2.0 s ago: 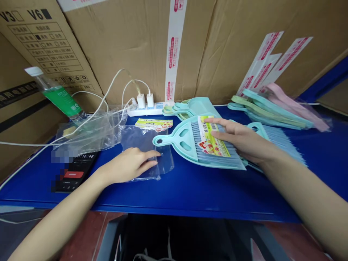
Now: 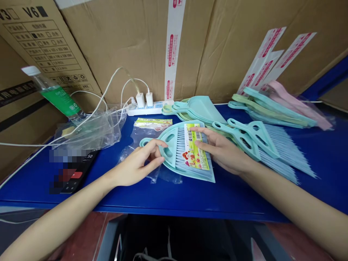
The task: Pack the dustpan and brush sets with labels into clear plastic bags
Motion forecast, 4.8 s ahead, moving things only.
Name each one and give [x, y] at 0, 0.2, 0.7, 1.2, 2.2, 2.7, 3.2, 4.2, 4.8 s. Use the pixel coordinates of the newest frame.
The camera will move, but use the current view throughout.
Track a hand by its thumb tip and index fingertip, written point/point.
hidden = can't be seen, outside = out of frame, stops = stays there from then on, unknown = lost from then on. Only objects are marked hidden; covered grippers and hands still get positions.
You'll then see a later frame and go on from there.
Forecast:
teal dustpan and brush set with label: [184, 150] [184, 150] [182, 151] [181, 152] [161, 151] [153, 152] [155, 154] [163, 156] [164, 153]
clear plastic bag: [150, 157] [151, 156] [151, 156] [152, 156] [161, 155] [162, 155] [162, 156] [169, 163] [168, 166]
left hand: [161, 154]/[165, 148] [134, 139]/[138, 138] [135, 144]/[138, 145] [136, 145]/[134, 142] [118, 142]/[124, 138] [113, 138]/[120, 135] [124, 148]/[140, 136] [140, 142]/[150, 136] [156, 193]/[174, 172]
right hand: [188, 142]/[183, 129] [188, 143]/[184, 129] [186, 145]/[182, 132] [188, 146]/[182, 134] [187, 145]/[183, 135] [189, 149]/[181, 138] [197, 147]/[186, 152] [196, 149]/[184, 141] [199, 159]/[184, 142]

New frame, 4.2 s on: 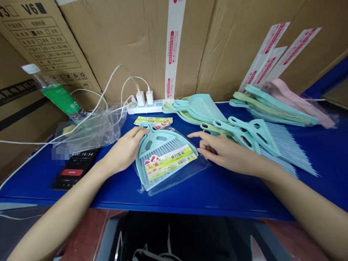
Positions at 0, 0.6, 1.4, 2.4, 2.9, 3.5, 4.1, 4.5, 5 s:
teal dustpan and brush set with label: [163, 154] [164, 151] [169, 147] stops
clear plastic bag: [169, 161] [167, 164] [173, 157] stops
left hand: [140, 140]/[150, 134] [155, 190]/[173, 169] [154, 170]/[168, 168] [163, 171]/[173, 161] [167, 175]/[173, 162] [163, 171]/[172, 161] [159, 163]/[166, 157] [158, 163]/[165, 160] [153, 168]/[155, 173]
right hand: [195, 147]/[184, 139] [199, 157]/[184, 140] [200, 164]/[184, 140] [201, 162]/[182, 142] [197, 161]/[181, 146] [197, 160]/[182, 148] [198, 159]/[182, 149] [199, 159]/[182, 149] [202, 164]/[204, 170]

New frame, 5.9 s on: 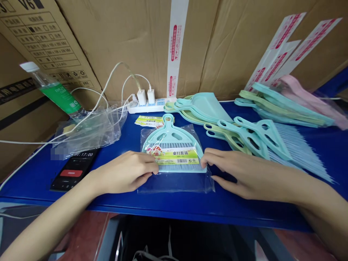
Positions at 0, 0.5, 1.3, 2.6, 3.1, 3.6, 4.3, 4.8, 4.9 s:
clear plastic bag: [175, 159] [178, 157] [176, 149] stops
left hand: [151, 172]/[153, 180] [145, 171]/[161, 174] [159, 160]/[159, 167] [149, 155]/[156, 153] [156, 154]/[173, 154] [160, 155]/[173, 153] [150, 150]/[164, 153] [139, 148]/[156, 153] [137, 148]/[155, 153]
right hand: [214, 173]/[206, 176] [214, 176]/[211, 174] [203, 161]/[215, 172] [201, 152]/[209, 154] [202, 148]/[190, 151] [185, 154]/[182, 156] [199, 151]/[190, 156] [211, 148]/[197, 157] [213, 148]/[197, 157]

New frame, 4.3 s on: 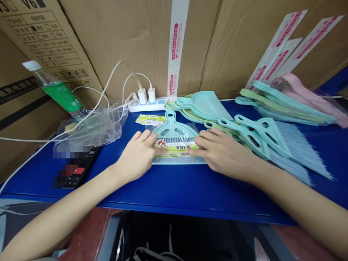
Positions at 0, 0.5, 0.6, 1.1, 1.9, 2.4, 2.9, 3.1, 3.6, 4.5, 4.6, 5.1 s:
teal dustpan and brush set with label: [174, 143] [175, 143] [174, 143] [174, 143] [175, 146] [177, 153] stops
clear plastic bag: [175, 145] [176, 145] [175, 145] [175, 144] [176, 147] [179, 155] stops
left hand: [151, 148]/[165, 151] [140, 146]/[157, 151] [138, 146]/[156, 151] [135, 145]/[148, 150] [149, 151]/[147, 147] [149, 159]/[148, 155] [151, 158]/[148, 161] [163, 161]/[158, 167] [170, 172]/[176, 170] [171, 169]/[169, 173] [171, 169]/[170, 172] [167, 170]/[176, 168]
right hand: [200, 148]/[191, 154] [212, 145]/[197, 155] [213, 145]/[197, 155] [214, 147]/[200, 157] [196, 149]/[204, 152] [206, 159]/[212, 162] [202, 158]/[218, 163] [196, 164]/[210, 171] [186, 175]/[181, 171] [186, 169]/[185, 172] stops

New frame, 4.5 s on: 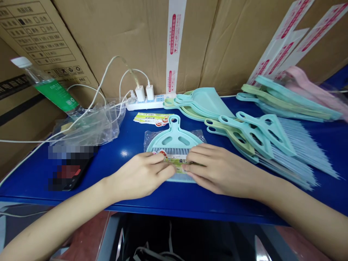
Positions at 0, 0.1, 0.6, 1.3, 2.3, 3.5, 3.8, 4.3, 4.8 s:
left hand: [169, 170]/[168, 174] [169, 170]/[169, 173] [165, 171]/[175, 169] [164, 169]/[175, 167] [158, 166]/[171, 166] [136, 158]/[147, 162] [136, 158]/[146, 163] [139, 157]/[149, 165] [151, 167]/[163, 169]
right hand: [185, 170]/[184, 173] [186, 169]/[185, 173] [186, 170]/[185, 173] [185, 169]/[183, 171] [184, 170]/[176, 168] unknown

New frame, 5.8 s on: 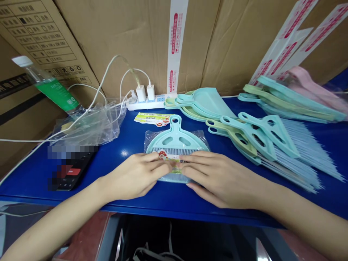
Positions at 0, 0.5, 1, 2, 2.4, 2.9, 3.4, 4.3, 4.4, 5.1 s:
left hand: [160, 171]/[169, 172] [167, 171]/[169, 172] [166, 172]/[177, 169] [135, 158]/[147, 164] [137, 155]/[148, 164] [139, 150]/[154, 163] [134, 152]/[150, 161] [141, 156]/[151, 166] [142, 157]/[152, 166] [169, 169]/[171, 171]
right hand: [187, 178]/[180, 175] [190, 175]/[183, 177] [188, 175]/[181, 178] [201, 174]/[196, 178] [209, 174]/[211, 182] [214, 173]/[211, 180] [208, 165]/[209, 178] [211, 156]/[209, 170] [211, 156]/[210, 169] [190, 176]/[189, 178]

